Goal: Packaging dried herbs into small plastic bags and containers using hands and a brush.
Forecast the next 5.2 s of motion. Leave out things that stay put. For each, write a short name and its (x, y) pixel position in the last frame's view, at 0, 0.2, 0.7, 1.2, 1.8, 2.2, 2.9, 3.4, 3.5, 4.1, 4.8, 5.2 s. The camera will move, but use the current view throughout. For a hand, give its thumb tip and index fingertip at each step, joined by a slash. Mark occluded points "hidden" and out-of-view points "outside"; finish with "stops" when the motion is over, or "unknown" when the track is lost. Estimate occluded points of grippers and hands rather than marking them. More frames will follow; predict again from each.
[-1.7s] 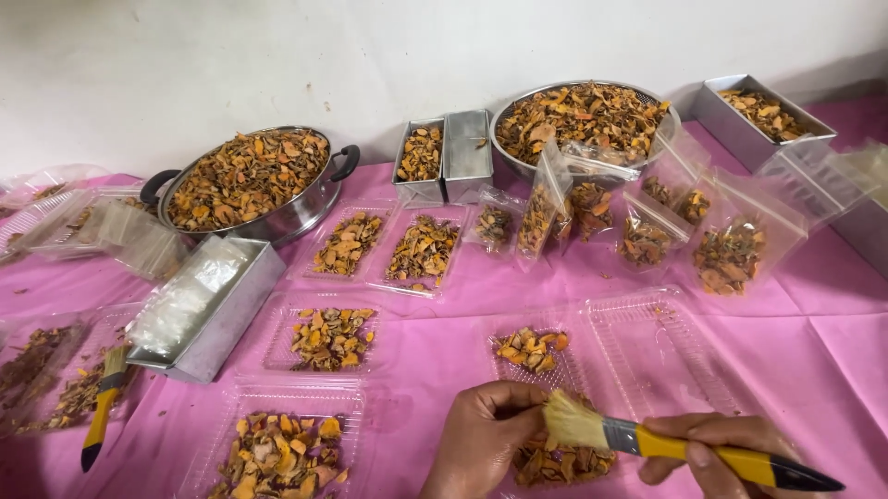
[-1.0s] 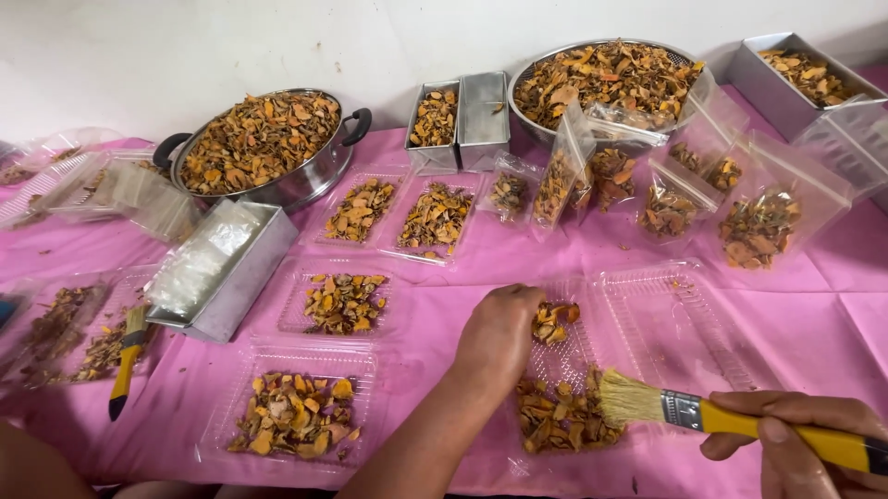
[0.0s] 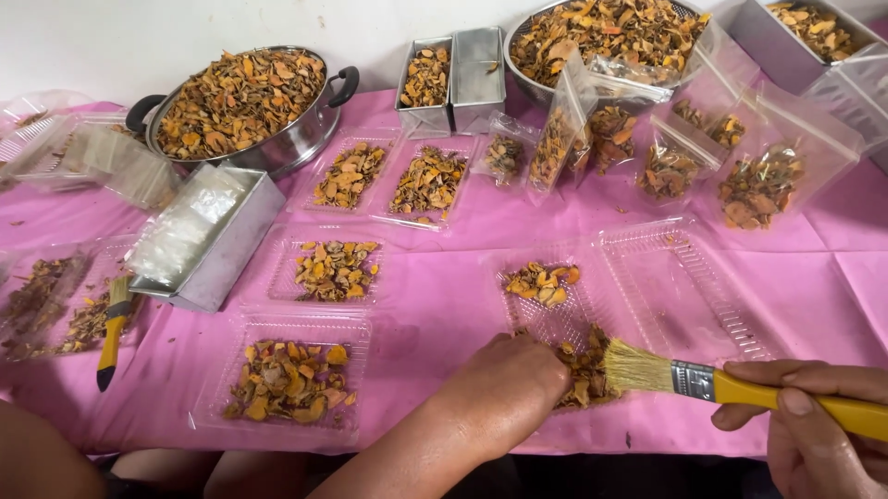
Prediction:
yellow-handled paintbrush: (746, 391) (747, 391) (747, 387) (715, 392) (763, 387) (785, 391) (768, 389) (762, 385) (760, 388) (680, 352) (632, 351) (684, 373)
dried orange herb slice: hidden hidden hidden (572, 335) (558, 263) hidden hidden hidden hidden hidden hidden hidden
dried orange herb slice: hidden hidden hidden hidden hidden hidden hidden hidden hidden (568, 340) (513, 319) (499, 330)
left hand: (515, 401)/(522, 410) (526, 397)/(534, 410) (558, 370)/(569, 370) (579, 334)/(577, 337) (559, 277)/(557, 278) (537, 301)/(550, 310) (586, 408)/(595, 414) (587, 422)/(601, 437) (589, 420)/(585, 438) (557, 358)/(562, 363) (509, 332)/(510, 308) (505, 338)/(498, 329)
right hand: (792, 392)/(764, 380) (788, 387)/(775, 378) (786, 381)/(766, 373) (726, 389)/(719, 380) (788, 394)/(778, 384) (827, 392)/(782, 365) (820, 390)/(809, 392) (803, 387)/(804, 385) (795, 390)/(793, 387) (674, 354)/(676, 345) (618, 359)/(608, 336) (679, 376)/(674, 360)

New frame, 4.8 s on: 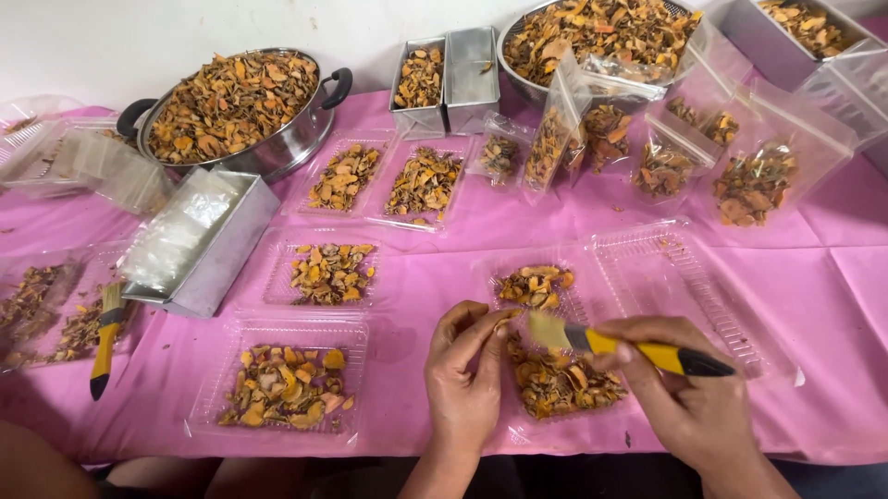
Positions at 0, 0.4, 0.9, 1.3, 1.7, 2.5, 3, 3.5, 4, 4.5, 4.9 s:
yellow-handled paintbrush: (629, 348) (681, 369) (671, 392) (728, 374) (734, 385) (749, 400) (727, 402) (735, 369) (763, 371) (756, 381) (750, 382)
dried orange herb slice: (509, 317) (496, 329) (516, 337) hidden hidden hidden hidden hidden hidden hidden hidden
dried orange herb slice: hidden hidden hidden hidden hidden (591, 366) (579, 348) (575, 341) hidden hidden hidden
left hand: (505, 331)/(505, 307) (501, 338)/(494, 328) (518, 348)/(521, 337) (506, 278)/(509, 282) (540, 352)/(558, 352) (577, 359)/(585, 366) (572, 348)/(578, 348) (573, 338)/(577, 333) (520, 300)/(537, 288) (550, 400)/(570, 410) (568, 401)/(576, 416)
right hand: (615, 357)/(605, 333) (676, 372)/(671, 356) (687, 393)/(683, 372) (733, 376)/(736, 366) (742, 383)/(744, 370) (760, 405)/(744, 390) (738, 399)/(721, 385) (791, 383)/(776, 369) (814, 370)/(785, 376) (805, 377)/(781, 383) (796, 380)/(780, 385)

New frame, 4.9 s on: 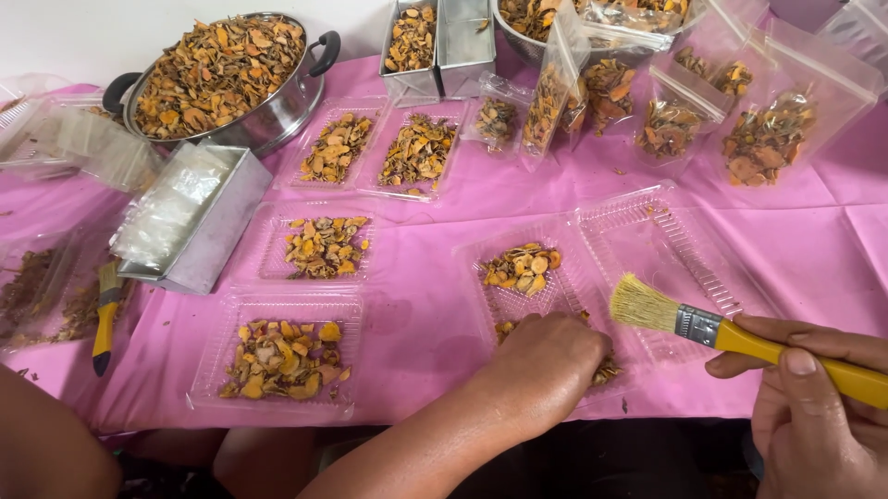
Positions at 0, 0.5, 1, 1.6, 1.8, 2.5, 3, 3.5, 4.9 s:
yellow-handled paintbrush: (746, 344) (693, 316) (731, 333) (723, 324) (718, 327) (661, 353) (690, 322) (768, 327) (766, 340)
dried orange herb slice: hidden hidden (564, 292) (572, 295) (565, 299) (550, 265) (546, 272) hidden hidden
left hand: (564, 367)/(571, 382) (566, 316)/(576, 325) (558, 303)/(569, 295) (568, 306)/(571, 292) (571, 312)/(574, 293) (552, 275)/(545, 256) (550, 274)/(545, 255) (526, 250)/(530, 250) (528, 317)/(545, 324)
right hand: (795, 340)/(778, 346) (695, 317)/(692, 302) (761, 345)/(764, 330) (730, 321)/(729, 316) (738, 326)/(736, 312) (677, 353)/(642, 329) (699, 339)/(672, 301) (788, 313)/(761, 295) (790, 329)/(756, 301)

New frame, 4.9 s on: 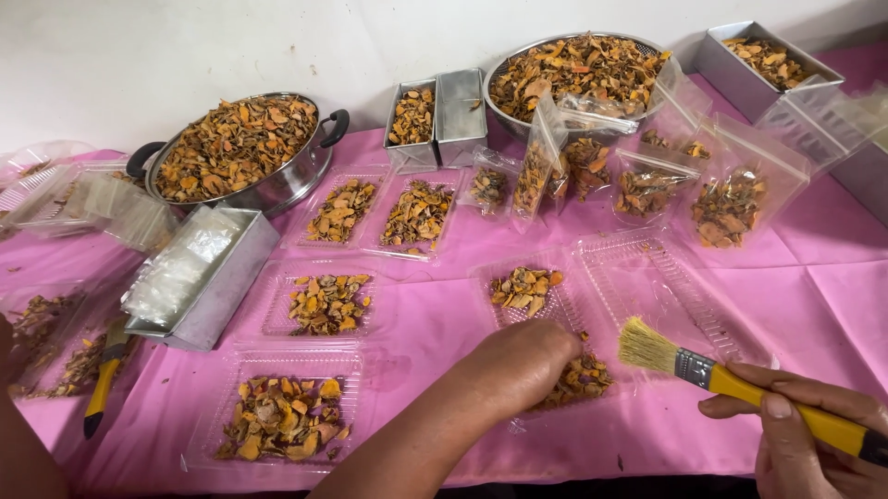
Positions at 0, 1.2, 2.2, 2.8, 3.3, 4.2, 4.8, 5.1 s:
yellow-handled paintbrush: (746, 394) (731, 403) (724, 403) (728, 408) (714, 411) (716, 401) (695, 406) (721, 390)
left hand: (527, 372)/(543, 379) (507, 360)/(519, 378) (517, 392)/(527, 410) (526, 377)/(537, 392) (566, 390)/(570, 390) (551, 341)/(546, 329) (561, 343)/(557, 329) (567, 344)/(569, 335)
right hand: (765, 382)/(735, 356) (743, 396)/(725, 374) (727, 393)/(721, 387) (739, 404)/(731, 395) (718, 402)/(705, 389) (737, 414)/(732, 402) (711, 411)/(704, 400) (758, 394)/(748, 384)

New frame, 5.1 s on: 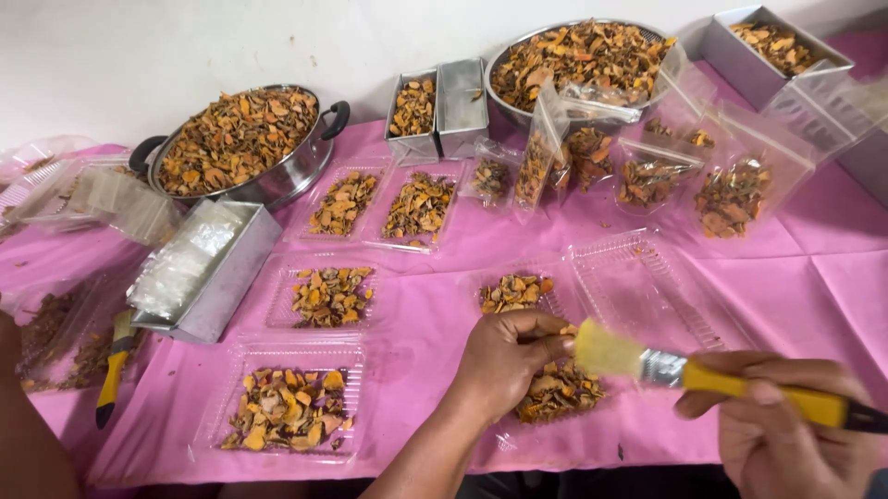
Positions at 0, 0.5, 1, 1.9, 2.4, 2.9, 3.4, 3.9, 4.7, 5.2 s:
yellow-handled paintbrush: (726, 385) (709, 357) (724, 339) (707, 351) (680, 371) (757, 371) (757, 380) (721, 395) stops
dried orange herb slice: (569, 333) (563, 354) (573, 379) (554, 369) (530, 329) hidden hidden hidden hidden hidden
left hand: (571, 339)/(573, 331) (555, 356)/(562, 347) (560, 381)/(565, 387) (542, 369)/(544, 371) (535, 344)/(524, 330) (522, 287)/(535, 288) (527, 356)/(534, 353) (554, 396)/(528, 384) (513, 366)/(520, 377) (546, 399)/(550, 414)
right hand: (764, 389)/(753, 379) (727, 358)/(713, 349) (744, 330)/(734, 330) (709, 345)/(711, 344) (687, 376)/(690, 364) (781, 362)/(761, 344) (777, 371)/(755, 356) (717, 391)/(728, 382) stops

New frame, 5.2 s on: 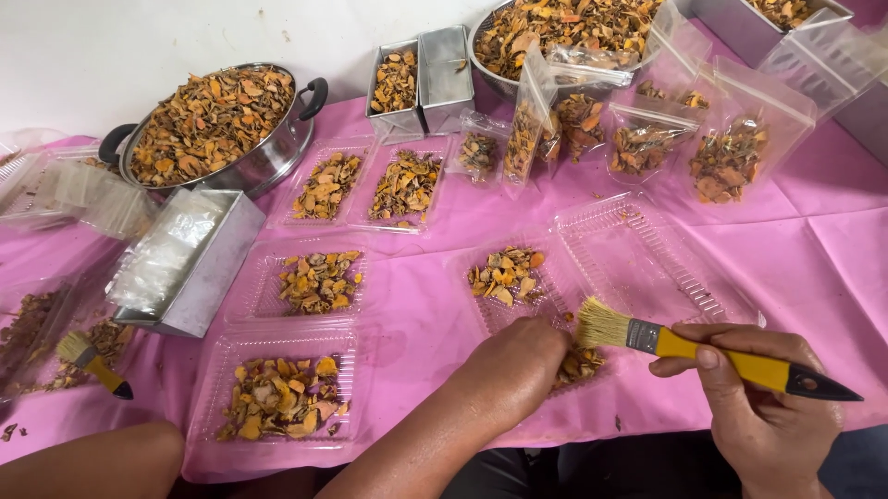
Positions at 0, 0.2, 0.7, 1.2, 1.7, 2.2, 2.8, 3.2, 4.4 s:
yellow-handled paintbrush: (708, 356) (710, 356) (717, 356) (696, 356) (672, 361) (704, 337) (663, 367) (669, 366) (728, 324)
dried orange herb slice: hidden hidden (565, 329) (555, 320) (546, 304) (551, 313) (531, 285) (529, 277) (507, 255)
left hand: (537, 365)/(542, 380) (523, 371)/(537, 384) (562, 345)/(574, 306) (554, 319)/(549, 280) (551, 314)/(544, 271) (552, 327)/(541, 271) (533, 294)/(513, 249) (531, 282)/(510, 251) (498, 262)/(515, 238)
right hand: (708, 351)/(718, 344) (711, 350)/(720, 344) (721, 355)/(725, 345) (703, 356)/(692, 337) (676, 356)/(673, 352) (706, 340)/(702, 329) (668, 363)/(657, 347) (673, 362)/(664, 351) (741, 323)/(740, 315)

